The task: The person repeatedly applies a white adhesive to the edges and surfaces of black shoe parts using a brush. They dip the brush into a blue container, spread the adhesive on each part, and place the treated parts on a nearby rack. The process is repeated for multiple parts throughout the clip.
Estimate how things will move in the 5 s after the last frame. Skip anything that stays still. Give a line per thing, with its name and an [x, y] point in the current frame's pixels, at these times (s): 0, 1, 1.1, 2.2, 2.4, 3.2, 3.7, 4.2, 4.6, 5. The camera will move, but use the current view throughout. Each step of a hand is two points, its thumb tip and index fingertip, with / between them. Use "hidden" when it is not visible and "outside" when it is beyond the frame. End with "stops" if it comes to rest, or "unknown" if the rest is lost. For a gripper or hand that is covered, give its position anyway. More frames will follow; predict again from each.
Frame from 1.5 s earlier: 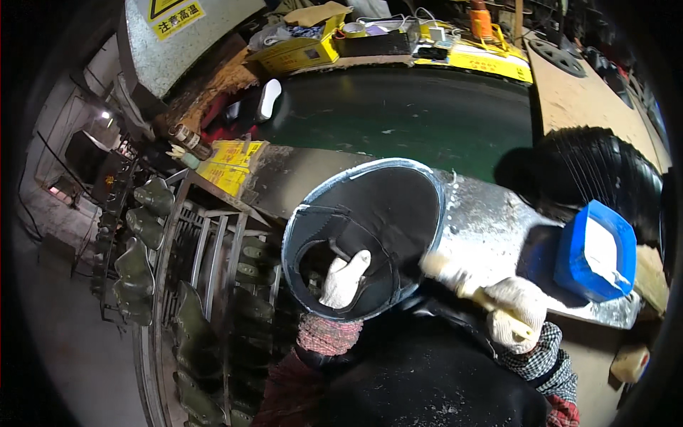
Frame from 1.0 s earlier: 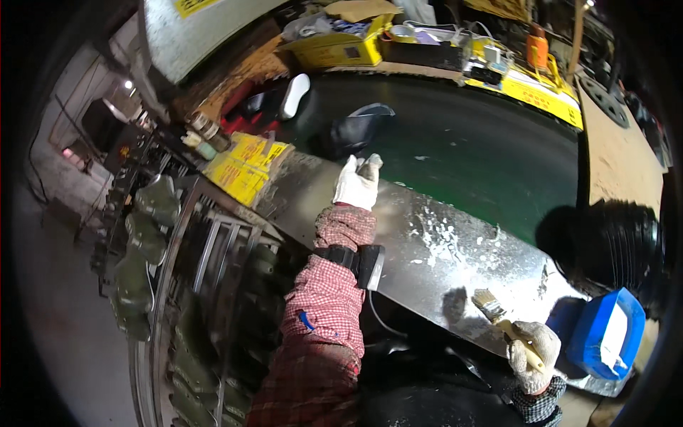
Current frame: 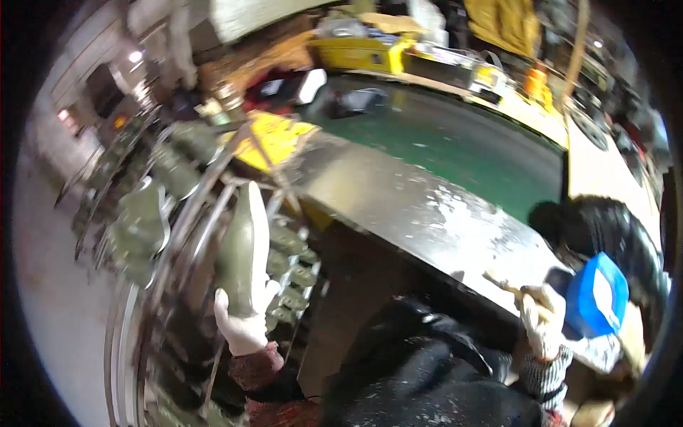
wooden-handled glue brush: [516, 292] [477, 267] [473, 254] [475, 306] [445, 302] [643, 328] [630, 326] [614, 333] [599, 290] [503, 206]
green shoe last with white insole: [244, 251] [387, 269] [389, 270] [409, 261] [401, 267] [335, 94] stops
black shoe upper: hidden hidden hidden hidden hidden hidden [538, 225] [427, 206] [409, 202] [414, 247]
left hand: [217, 292]/[239, 268] [358, 277]/[402, 304] [360, 277]/[403, 305] [373, 272]/[409, 284] [367, 276]/[405, 290] [413, 136]/[417, 149] [550, 192]/[546, 198] [438, 246]/[437, 225] [410, 212]/[410, 187] [417, 266]/[420, 244]
right hand: [525, 300]/[525, 293] [507, 276]/[503, 262] [491, 258]/[486, 246] [484, 317]/[475, 308] [473, 301]/[466, 292] [633, 348]/[642, 339] [626, 341]/[632, 331] [617, 336]/[619, 333] [601, 312]/[607, 295] [515, 229]/[514, 214]

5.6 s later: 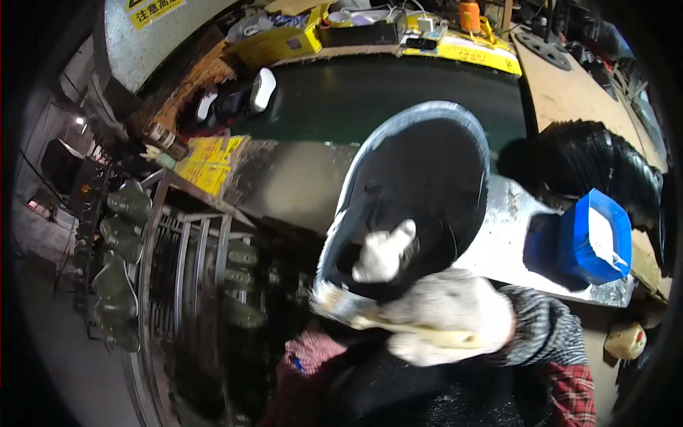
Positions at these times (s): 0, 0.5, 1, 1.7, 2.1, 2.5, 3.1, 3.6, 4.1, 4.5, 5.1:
wooden-handled glue brush: [379, 321] [554, 217] [500, 273] [485, 240] [499, 271] [637, 253] [597, 254] [442, 258] [409, 253] [423, 319] [422, 228]
black shoe upper: [408, 203] [388, 222] [340, 178] [272, 103] stops
green shoe last with white insole: hidden hidden hidden [175, 378] [180, 357] [385, 223] [380, 264] [375, 261] [372, 272] [368, 277] [353, 258]
left hand: [389, 237]/[391, 247] [389, 241]/[385, 263] [336, 185]/[350, 184] [195, 384]/[182, 383] [193, 371]/[192, 355] [295, 256]/[342, 237] [325, 282]/[378, 297] [342, 287]/[380, 299] [340, 278]/[375, 286] [338, 276]/[371, 272] [328, 277]/[358, 276]
right hand: [398, 348]/[388, 312] [555, 240]/[555, 226] [508, 287]/[507, 274] [508, 247]/[503, 228] [516, 284]/[518, 272] [647, 253]/[643, 248] [607, 259]/[602, 249] [458, 241]/[450, 238] [416, 267]/[410, 269] [445, 327]/[438, 307] [437, 268]/[422, 249]

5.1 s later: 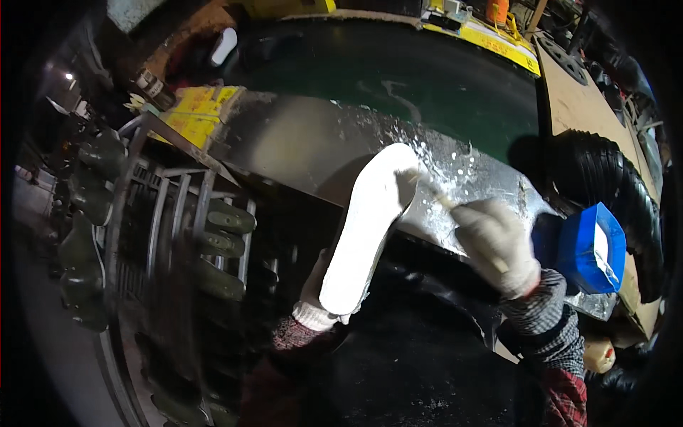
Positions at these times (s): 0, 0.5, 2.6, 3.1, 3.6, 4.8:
wooden-handled glue brush: [448, 206] [596, 264] [517, 200] [507, 172] [489, 282] [523, 244]
green shoe last with white insole: [368, 228] [299, 76] [267, 35] stops
black shoe upper: hidden hidden [363, 218] [378, 208] [421, 179] [378, 172]
left hand: [322, 245]/[358, 249] [288, 95]/[308, 101] [355, 242]/[354, 209] [374, 231]/[376, 212] [383, 183]/[379, 212] [366, 188]/[371, 163]
right hand: [455, 253]/[448, 229] [603, 289]/[605, 274] [523, 229]/[526, 199] [506, 187]/[496, 175] [501, 300]/[490, 279] [528, 258]/[534, 242]

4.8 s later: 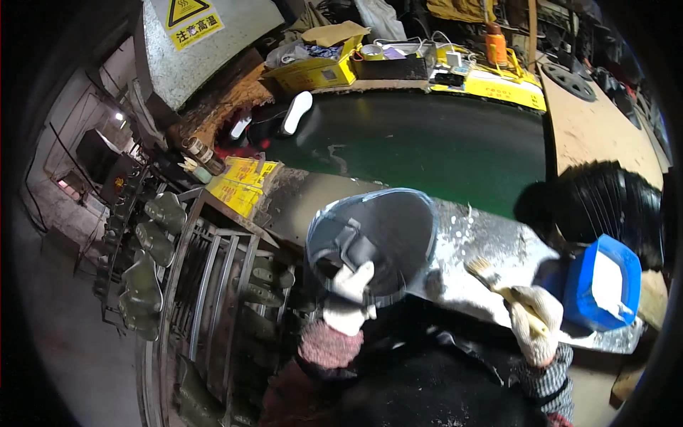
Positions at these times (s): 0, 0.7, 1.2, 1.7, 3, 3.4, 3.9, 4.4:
wooden-handled glue brush: [507, 295] [477, 281] [473, 304] [599, 274] [424, 315] [393, 352] [406, 362] [441, 303]
black shoe upper: [371, 246] [295, 135] stops
green shoe last with white insole: hidden [182, 389] [186, 383] [259, 291] [385, 297] [382, 297] [379, 300] [346, 274]
left hand: [366, 258]/[372, 236] [223, 345]/[221, 337] [202, 388]/[186, 387] [227, 342]/[247, 319] [345, 316]/[388, 327] [350, 309]/[389, 313] [345, 307]/[387, 304] [314, 293]/[353, 296]
right hand: [513, 307]/[519, 290] [493, 285]/[490, 273] [491, 314]/[492, 300] [614, 298]/[617, 280] [438, 294]/[439, 290] [398, 331]/[404, 328] [422, 374]/[419, 354] [448, 317]/[444, 300]

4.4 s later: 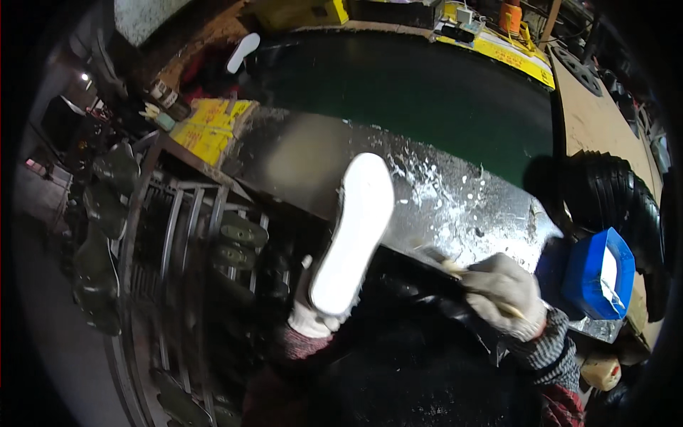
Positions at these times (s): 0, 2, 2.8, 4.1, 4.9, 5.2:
wooden-handled glue brush: [467, 278] [609, 306] [522, 197] [506, 306] [462, 273] [453, 285]
green shoe last with white insole: [351, 235] [261, 53] stops
black shoe upper: hidden [399, 182] [402, 232] [374, 194] [278, 67] [278, 67]
green shoe last with white insole: hidden hidden hidden hidden [170, 414] [168, 399]
left hand: [300, 253]/[349, 259] [374, 184]/[371, 150] [402, 253]/[407, 249] [375, 213]/[382, 209] [176, 374]/[165, 371] [173, 395]/[162, 394]
right hand: [474, 294]/[472, 275] [619, 326]/[624, 310] [526, 214]/[518, 197] [504, 335]/[510, 306] [482, 281]/[480, 262] [476, 291]/[472, 273]

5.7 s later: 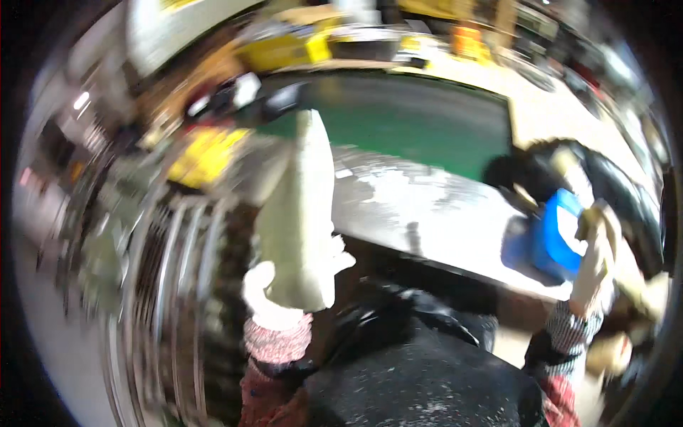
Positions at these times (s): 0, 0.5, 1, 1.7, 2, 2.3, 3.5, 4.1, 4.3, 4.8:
wooden-handled glue brush: [585, 197] [599, 254] [413, 204] [414, 237] [418, 293] [437, 234] [609, 309] [599, 259] [594, 278] [406, 206]
green shoe last with white insole: [299, 211] [382, 248] [369, 258] [380, 250] [377, 248] [379, 256] [293, 90] stops
black shoe upper: hidden hidden hidden hidden hidden hidden [509, 173] [383, 191] [368, 196] [365, 227]
left hand: [259, 268]/[313, 220] [339, 275]/[383, 275] [334, 275]/[372, 287] [340, 262]/[373, 271] [340, 256]/[374, 260] [337, 266]/[367, 265] [511, 169]/[509, 170] [378, 230]/[378, 208] [352, 207]/[353, 179] [364, 249]/[364, 216]
right hand: [590, 235]/[593, 220] [612, 256]/[608, 257] [422, 214]/[417, 206] [408, 256]/[405, 256] [433, 306]/[428, 292] [454, 234]/[449, 232] [612, 332]/[615, 319] [606, 264]/[606, 264] [600, 287]/[600, 285] [425, 216]/[420, 194]

